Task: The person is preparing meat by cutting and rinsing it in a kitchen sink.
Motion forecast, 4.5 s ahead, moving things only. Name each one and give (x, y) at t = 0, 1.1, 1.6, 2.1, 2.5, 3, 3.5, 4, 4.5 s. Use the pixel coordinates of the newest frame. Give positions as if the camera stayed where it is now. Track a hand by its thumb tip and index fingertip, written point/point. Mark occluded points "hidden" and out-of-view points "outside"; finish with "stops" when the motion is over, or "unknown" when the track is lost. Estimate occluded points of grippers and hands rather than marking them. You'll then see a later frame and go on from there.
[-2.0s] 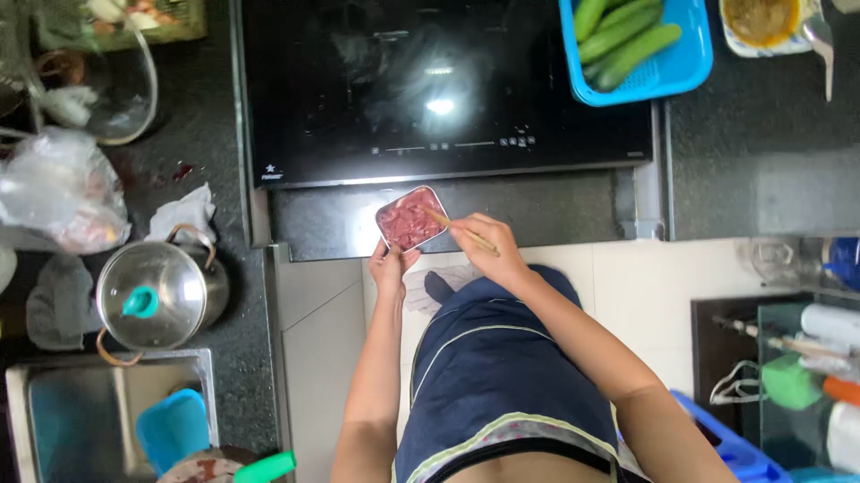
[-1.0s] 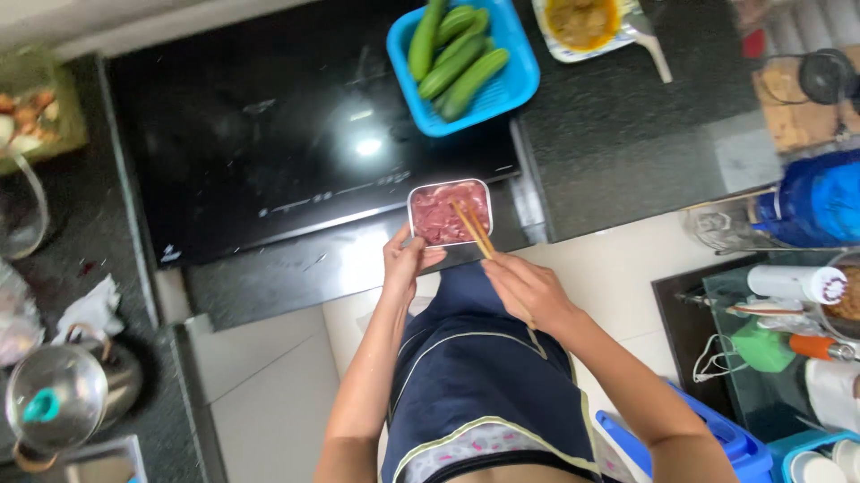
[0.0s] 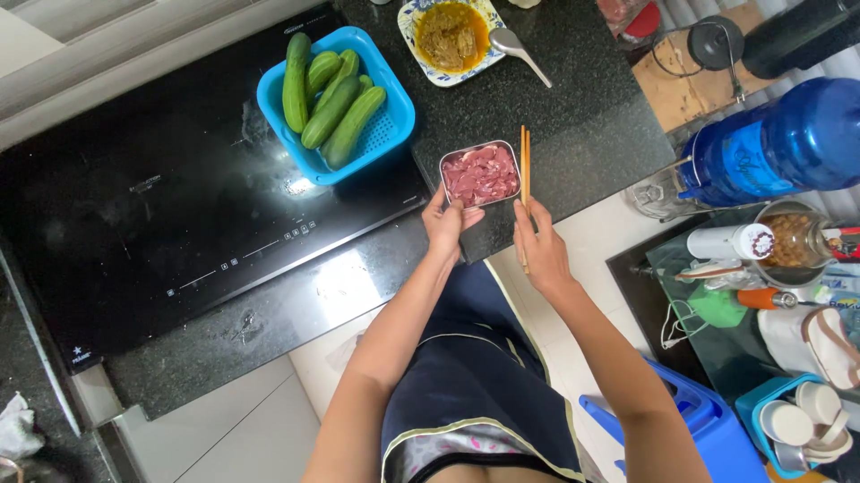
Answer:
pair of wooden chopsticks: (525, 181) (505, 186) (511, 178) (534, 173) (528, 176) (549, 106) (515, 103) (521, 137) (522, 147)
left hand: (458, 203)/(448, 178) (315, 353)/(305, 344) (320, 372)/(312, 359) (341, 334)/(339, 319) (354, 321)/(355, 306) (345, 337)/(343, 321) (336, 352)/(332, 338) (336, 350)/(333, 336) (337, 345)/(333, 330)
right hand: (516, 229)/(517, 203) (523, 218)/(506, 173) (511, 202)/(527, 178) (544, 180)/(541, 185) (501, 191)/(511, 198) (545, 133)/(553, 132) (517, 124)/(517, 125) (552, 149)/(545, 139) (537, 156)/(542, 143)

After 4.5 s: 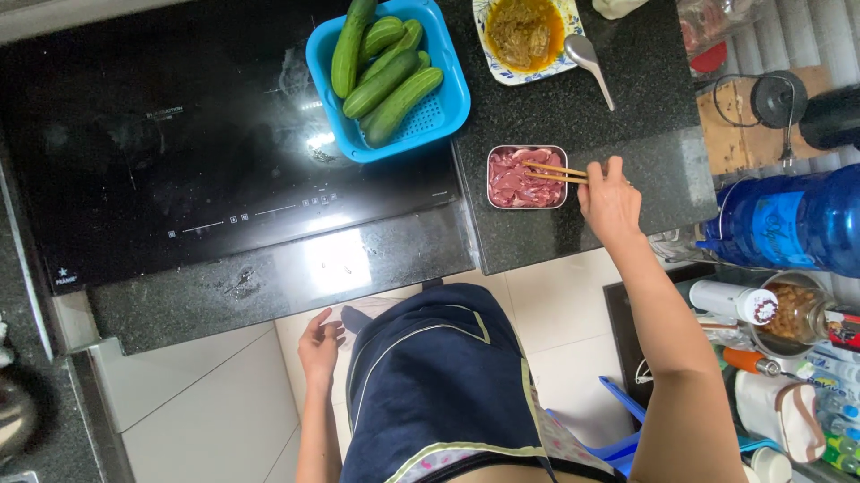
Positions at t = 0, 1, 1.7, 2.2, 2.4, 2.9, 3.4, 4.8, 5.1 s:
pair of wooden chopsticks: (571, 174) hidden hidden (471, 217) (471, 217) hidden hidden hidden hidden
light grey wiping cloth: (5, 345) (5, 345) outside (288, 269) (328, 266) (161, 283) (402, 238) (138, 294) (138, 294)
left hand: (332, 327)/(330, 311) (250, 425)/(244, 409) (221, 456)/(218, 437) (227, 434)/(231, 414) (222, 429)/(223, 412) (220, 445)/(218, 427) (218, 424)/(217, 403) outside outside
right hand: (583, 186)/(592, 174) (148, 372)/(133, 373) outside (287, 288)/(292, 276) (318, 292)/(314, 263) (173, 310)/(150, 273) (391, 271)/(398, 242) (104, 422)/(89, 409) outside

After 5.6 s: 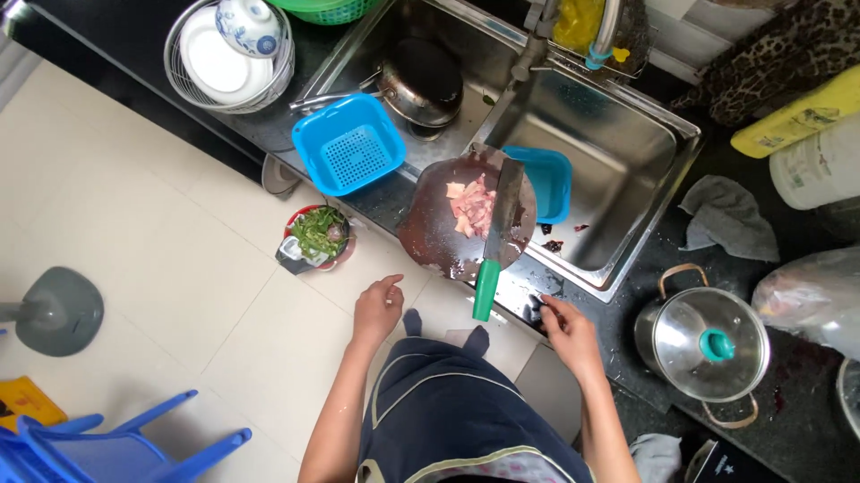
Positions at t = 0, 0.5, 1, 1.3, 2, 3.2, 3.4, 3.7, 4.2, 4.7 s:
knife with green handle: (497, 239) (497, 239) (509, 237) (510, 235) (495, 230) (505, 215) (509, 217) (507, 224) (517, 234) (521, 234)
left hand: (397, 292)/(400, 276) (380, 258)/(386, 244) (349, 180)/(357, 172) (359, 164)/(368, 157) (376, 169)/(386, 160) (388, 203)/(395, 190) (392, 214)/(400, 201) (399, 225)/(406, 214) (404, 233)/(409, 221) (424, 221)/(431, 210)
right hand: (544, 311)/(543, 298) (513, 290)/(534, 267) (488, 292)/(524, 263) (494, 285)/(517, 273) (490, 273)/(506, 262) (504, 265)/(522, 248) (508, 265)/(528, 246) (508, 268)/(527, 245) (531, 281)/(560, 262) (761, 419)/(767, 426)

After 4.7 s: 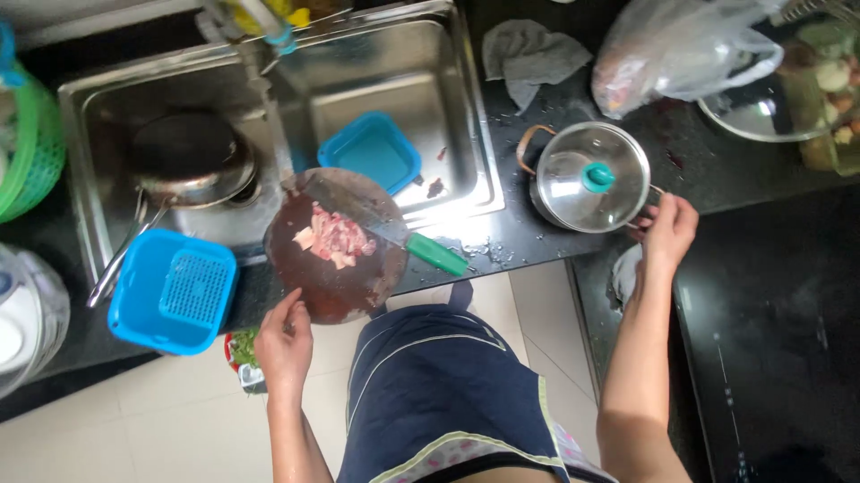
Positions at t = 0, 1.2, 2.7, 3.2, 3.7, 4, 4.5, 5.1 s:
dark grey rag: (532, 59) (532, 59) (532, 59) (532, 59) (532, 59) (526, 56) (542, 12) (570, 22)
steel pot with teal-knobbed glass lid: (591, 177) (685, 179) stops
translucent plastic bag with meat: (676, 54) (676, 54) (544, 120) (483, 131) (473, 151) (486, 190) stops
left hand: (301, 307)/(297, 291) (320, 308)/(318, 293) (550, 141)/(556, 87) (491, 165)/(490, 153) (481, 193)/(477, 186) (488, 217)/(487, 219) (488, 215)/(487, 208) (515, 238)/(509, 213)
right hand: (674, 197)/(682, 196) (776, 199)/(780, 189) (596, 137)/(594, 96) (574, 100)/(570, 70) (514, 141)/(511, 112) (579, 32)/(573, 16) (558, 19)/outside (545, 172)/(537, 149)

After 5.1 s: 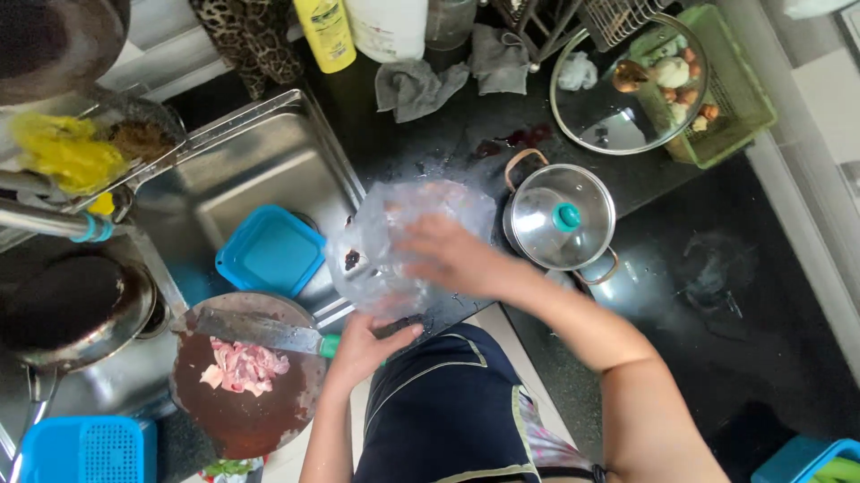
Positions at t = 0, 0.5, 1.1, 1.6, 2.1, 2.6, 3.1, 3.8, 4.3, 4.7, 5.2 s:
light grey wiping cloth: (557, 299) (557, 299) (557, 299) (557, 299) (557, 299) (550, 288) (579, 195) (550, 124) (492, 129) (408, 168) (349, 233)
steel pot with teal-knobbed glass lid: (560, 217) (560, 217) (623, 206) (654, 198) stops
translucent plastic bag with meat: (410, 241) (402, 239) (397, 237) (393, 237) (413, 232) (401, 180) (289, 159) (254, 221) (259, 217) (266, 217) (250, 226)
left hand: (414, 325)/(404, 297) (395, 321)/(391, 297) (389, 315)/(386, 293) (386, 314)/(357, 281) (473, 298)/(402, 218) (388, 175)/(387, 169) (252, 158)/(247, 137) (200, 211)/(199, 196) (206, 211)/(205, 195) (199, 221)/(199, 205) (188, 228)/(189, 212)
right hand: (417, 264)/(404, 243) (611, 241)/(623, 230) (645, 261)/(632, 251) (655, 251)/(645, 237) (623, 285)/(609, 284) (547, 301)/(553, 295) (562, 217)/(588, 205) (537, 138)/(564, 122) (489, 156)/(500, 126) (410, 198)/(410, 164) (360, 241)/(358, 223)

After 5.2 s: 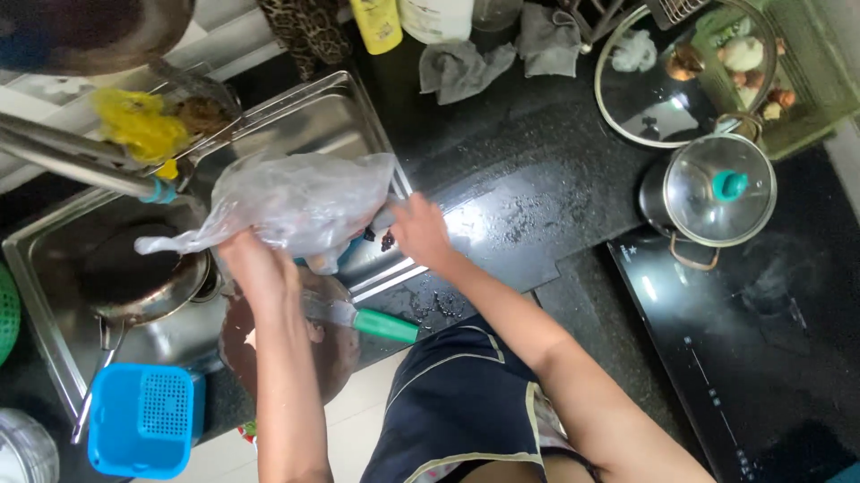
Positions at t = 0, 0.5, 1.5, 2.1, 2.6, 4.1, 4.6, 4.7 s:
light grey wiping cloth: (387, 217) (550, 137) (441, 192) (392, 238) (512, 227) (380, 192) (372, 156) (370, 137)
translucent plastic bag with meat: (296, 205) (297, 204) (289, 212) (288, 210) (287, 215) (277, 229) stops
left hand: (241, 202)/(243, 187) (244, 203)/(246, 188) (229, 213)/(232, 197) (230, 212)/(233, 195) (226, 221)/(227, 204) (225, 242)/(230, 225) (222, 245)/(230, 226) (231, 243)/(238, 225)
right hand: (397, 226)/(396, 208) (562, 136)/(551, 118) (460, 204)/(447, 188) (407, 256)/(395, 232) (510, 251)/(508, 229) (388, 186)/(381, 175) (386, 143)/(378, 131) (391, 128)/(381, 116)

